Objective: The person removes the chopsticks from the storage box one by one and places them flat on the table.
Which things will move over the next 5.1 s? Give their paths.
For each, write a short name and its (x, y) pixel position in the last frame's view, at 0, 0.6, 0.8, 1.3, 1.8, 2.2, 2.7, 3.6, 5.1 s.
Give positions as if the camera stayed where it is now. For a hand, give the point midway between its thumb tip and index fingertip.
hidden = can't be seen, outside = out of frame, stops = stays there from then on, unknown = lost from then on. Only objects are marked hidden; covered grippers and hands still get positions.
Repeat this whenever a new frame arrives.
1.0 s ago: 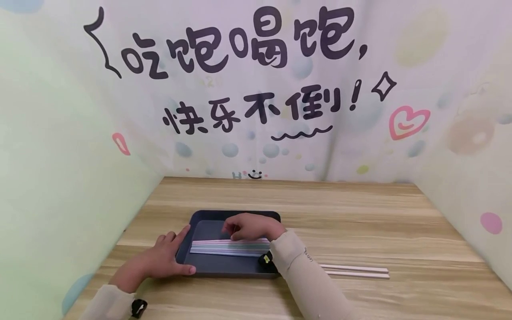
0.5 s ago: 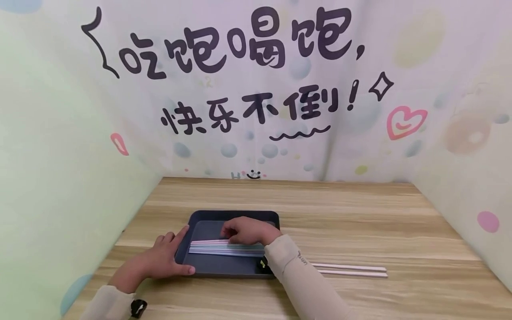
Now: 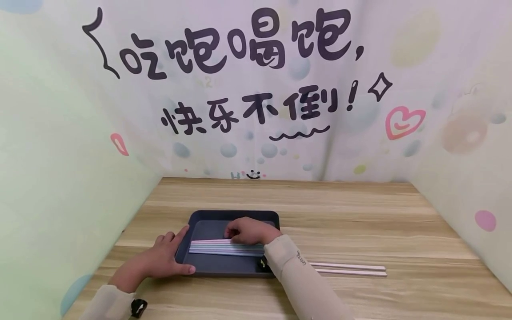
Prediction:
pink chopstick: (231, 239) (231, 239) (232, 238) (231, 237) (232, 237) (232, 236) (231, 235) (230, 228) (295, 231)
right hand: (228, 240) (229, 239) (230, 238) (229, 237) (229, 237) (229, 237) (228, 235) (228, 227) (295, 231)

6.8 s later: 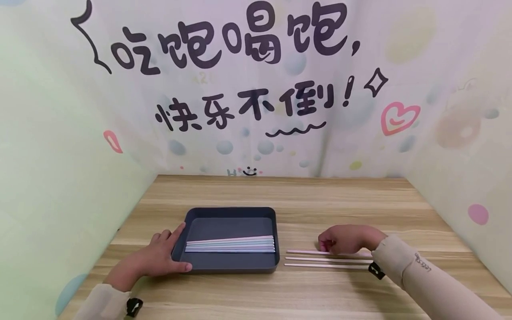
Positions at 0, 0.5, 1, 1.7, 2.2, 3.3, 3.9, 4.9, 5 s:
right hand: (331, 250) (325, 250) (325, 251) (325, 250) (325, 244) (269, 225) (239, 224) (226, 241) (226, 242)

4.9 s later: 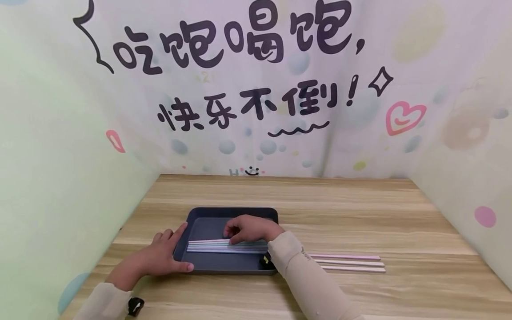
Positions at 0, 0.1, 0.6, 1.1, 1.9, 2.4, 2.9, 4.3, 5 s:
pink chopstick: (231, 239) (231, 239) (232, 240) (232, 238) (232, 237) (232, 235) (230, 232) (261, 224) (304, 230)
right hand: (227, 241) (227, 242) (229, 240) (230, 237) (229, 237) (229, 235) (228, 232) (261, 223) (304, 228)

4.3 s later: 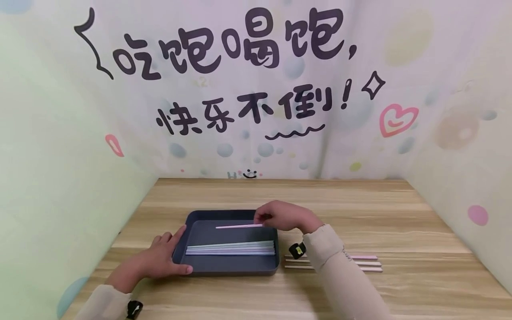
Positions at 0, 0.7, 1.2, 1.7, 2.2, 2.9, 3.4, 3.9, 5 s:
pink chopstick: (259, 225) (301, 230) (320, 236) (329, 245) (329, 249) stops
right hand: (259, 224) (301, 229) (323, 234) (331, 242) (329, 247) stops

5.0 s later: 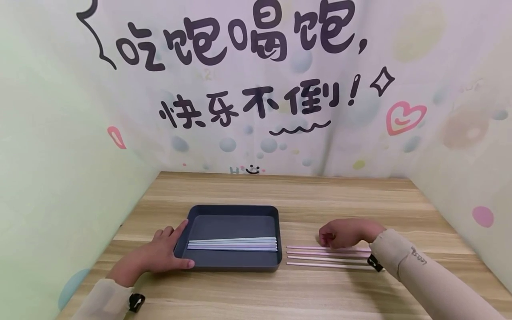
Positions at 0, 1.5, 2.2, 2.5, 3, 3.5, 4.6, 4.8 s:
right hand: (330, 244) (258, 220) (239, 223) (231, 231) (232, 238) stops

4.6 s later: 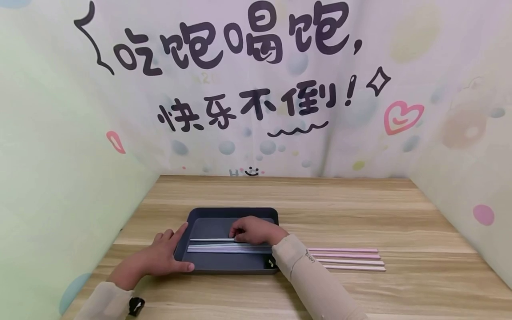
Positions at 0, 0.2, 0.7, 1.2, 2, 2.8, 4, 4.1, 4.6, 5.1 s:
pale green chopstick: (232, 239) (232, 238) (232, 239) (232, 237) (231, 234) (230, 224) (286, 227) (293, 227) (322, 236) (326, 239)
right hand: (233, 238) (233, 239) (233, 239) (233, 237) (233, 233) (236, 223) (287, 227) (295, 227) (324, 236) (329, 237)

